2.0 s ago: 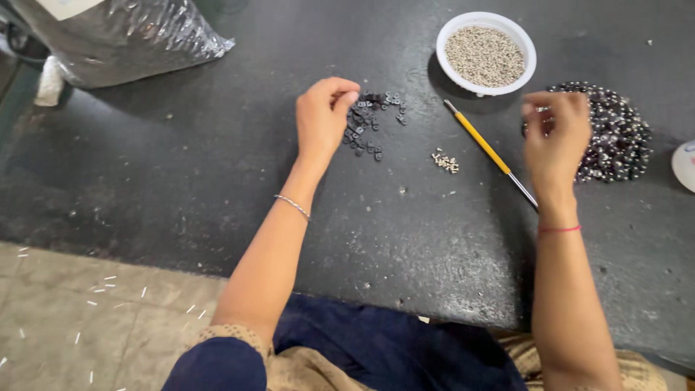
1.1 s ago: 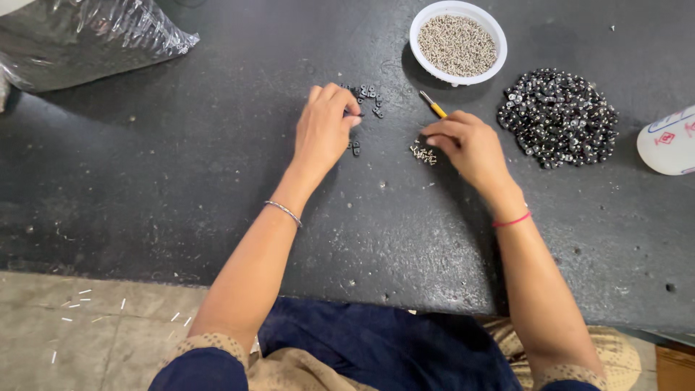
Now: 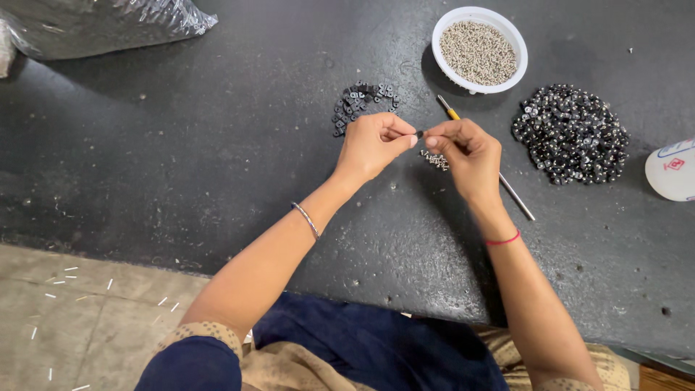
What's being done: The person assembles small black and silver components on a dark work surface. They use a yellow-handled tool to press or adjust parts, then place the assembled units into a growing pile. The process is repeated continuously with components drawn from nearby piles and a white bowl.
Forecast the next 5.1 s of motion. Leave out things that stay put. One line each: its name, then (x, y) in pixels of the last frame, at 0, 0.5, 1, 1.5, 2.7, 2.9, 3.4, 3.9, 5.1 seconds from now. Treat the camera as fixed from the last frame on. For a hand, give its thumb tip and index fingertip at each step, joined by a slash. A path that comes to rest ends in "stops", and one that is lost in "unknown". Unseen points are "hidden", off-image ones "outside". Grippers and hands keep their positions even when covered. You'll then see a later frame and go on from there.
small black component: (419, 135) (423, 134) (488, 137) (526, 131) (525, 144) (525, 145) (526, 148) (523, 152) (534, 142)
left hand: (413, 138)/(409, 133) (416, 138)/(415, 133) (487, 137)/(488, 132) (518, 134)/(515, 127) (522, 152)/(515, 146) (522, 152)/(515, 146) (522, 154)/(517, 151) (523, 157)/(520, 153) (546, 147)/(539, 137)
right hand: (431, 138)/(432, 134) (425, 139)/(432, 133) (488, 137)/(489, 133) (530, 149)/(534, 137) (532, 147)/(536, 141) (528, 149)/(534, 143) (531, 150)/(538, 141) (524, 149)/(526, 146) (555, 170)/(557, 161)

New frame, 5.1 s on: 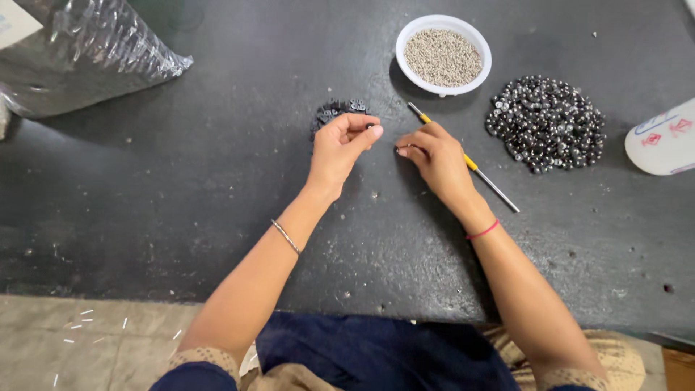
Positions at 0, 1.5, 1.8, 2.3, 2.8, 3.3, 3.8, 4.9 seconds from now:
small black component: (370, 126) (385, 149) (380, 147) hidden hidden hidden hidden hidden
left hand: (379, 129)/(377, 121) (375, 152)/(380, 149) (372, 150)/(375, 145) (377, 144)/(377, 138) (322, 115)/(323, 107) (341, 168)/(348, 156) (382, 150)/(383, 142) (382, 153)/(379, 149)
right hand: (402, 150)/(401, 142) (405, 148)/(406, 144) (399, 165)/(397, 157) (418, 135)/(415, 133) (502, 110)/(499, 107) (442, 126)/(440, 120) (428, 145)/(421, 134) (391, 151)/(397, 145)

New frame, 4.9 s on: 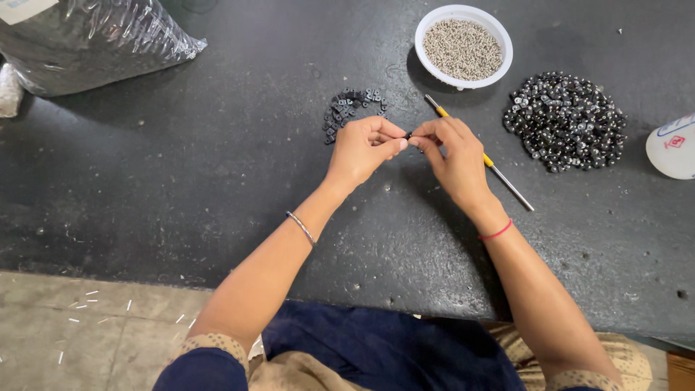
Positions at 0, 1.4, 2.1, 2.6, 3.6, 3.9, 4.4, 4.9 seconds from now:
small black component: (408, 136) (418, 121) (409, 125) (406, 125) (430, 135) (429, 136) (428, 141) (439, 140)
left hand: (404, 143)/(401, 138) (412, 123)/(414, 118) (400, 122)/(411, 118) (405, 128)/(412, 130) (425, 143)/(420, 137) (424, 144)/(421, 139) (423, 147)/(422, 140) (435, 145)/(433, 141)
right hand: (414, 141)/(421, 134) (447, 125)/(448, 118) (453, 149)/(454, 146) (471, 145)/(474, 142) (439, 139)/(444, 133) (435, 140)/(441, 137) (436, 142)/(430, 134) (448, 141)/(444, 135)

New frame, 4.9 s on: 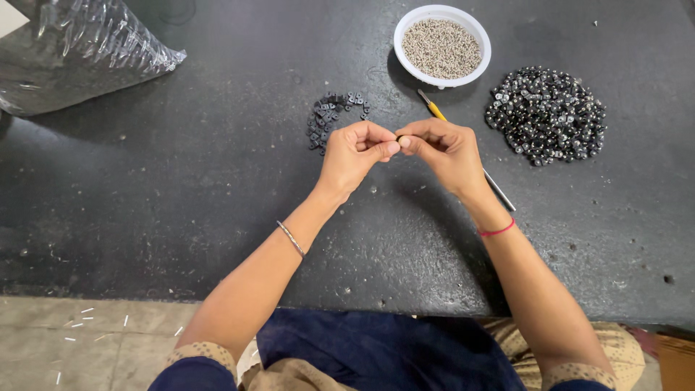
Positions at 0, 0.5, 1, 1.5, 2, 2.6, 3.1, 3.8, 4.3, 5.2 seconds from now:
small black component: hidden hidden hidden hidden hidden hidden hidden (430, 150) (427, 149) (440, 139)
left hand: (394, 145)/(392, 141) (392, 147)/(388, 143) (392, 147)/(389, 146) (386, 140)/(384, 126) (334, 128)/(333, 122) (359, 164)/(349, 158) (374, 159)/(368, 154) (423, 160)/(419, 151) (421, 156)/(417, 151) (433, 146)/(432, 137)
right hand: (406, 141)/(403, 134) (399, 139)/(402, 137) (396, 138)/(402, 139) (448, 126)/(450, 128) (516, 116)/(517, 115) (450, 147)/(447, 138) (439, 164)/(439, 154) (444, 158)/(448, 150) (437, 152)/(440, 145) (448, 142)/(442, 134)

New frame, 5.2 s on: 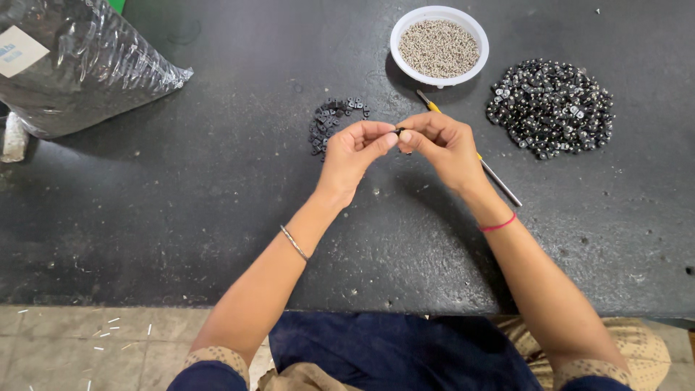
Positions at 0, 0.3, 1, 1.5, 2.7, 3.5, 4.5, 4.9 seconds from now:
small black component: (399, 131) (364, 129) (358, 129) (351, 133) (372, 139) (380, 140) (388, 150) (387, 146)
left hand: (392, 139)/(392, 130) (352, 126)/(355, 124) (355, 136)/(366, 130) (351, 137)/(357, 134) (365, 145)/(371, 139) (370, 143)/(375, 140) (379, 155)/(380, 149) (382, 155)/(382, 147)
right hand: (405, 134)/(401, 127) (411, 131)/(408, 119) (392, 152)/(395, 146) (401, 138)/(399, 128) (390, 139)/(392, 133) (391, 145)/(394, 140) stops

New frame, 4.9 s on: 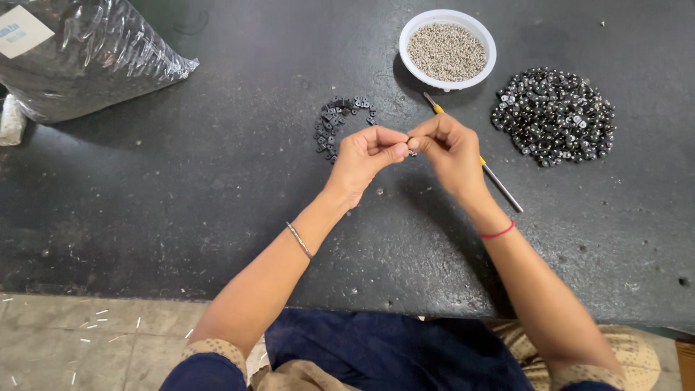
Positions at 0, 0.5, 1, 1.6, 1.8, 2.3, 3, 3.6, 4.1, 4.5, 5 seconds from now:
yellow-handled metal tool: (481, 160) (470, 142) (471, 149) (471, 166) (471, 166) (469, 168) (449, 156) (448, 155) (440, 154) (424, 156) (424, 161)
small black component: (409, 140) (399, 130) (391, 129) (384, 127) (386, 128) (384, 133) (375, 128) (371, 125) (367, 127) (356, 126) (356, 130)
left hand: (404, 149)/(404, 141) (400, 139)/(400, 127) (386, 133)/(393, 123) (380, 129)/(386, 120) (381, 130)/(386, 121) (382, 136)/(385, 127) (374, 134)/(378, 124) (369, 130)/(371, 119) (365, 132)/(368, 121) (355, 132)/(358, 121) (355, 136)/(358, 125)
right hand: (413, 140)/(416, 137) (460, 130)/(461, 124) (461, 147)/(469, 141) (432, 155)/(436, 144) (432, 156)/(436, 145) (436, 157)/(436, 148) (430, 144)/(428, 142) (423, 148)/(432, 142) (424, 144)/(426, 142) (414, 148)/(416, 145) (410, 146)/(409, 148)

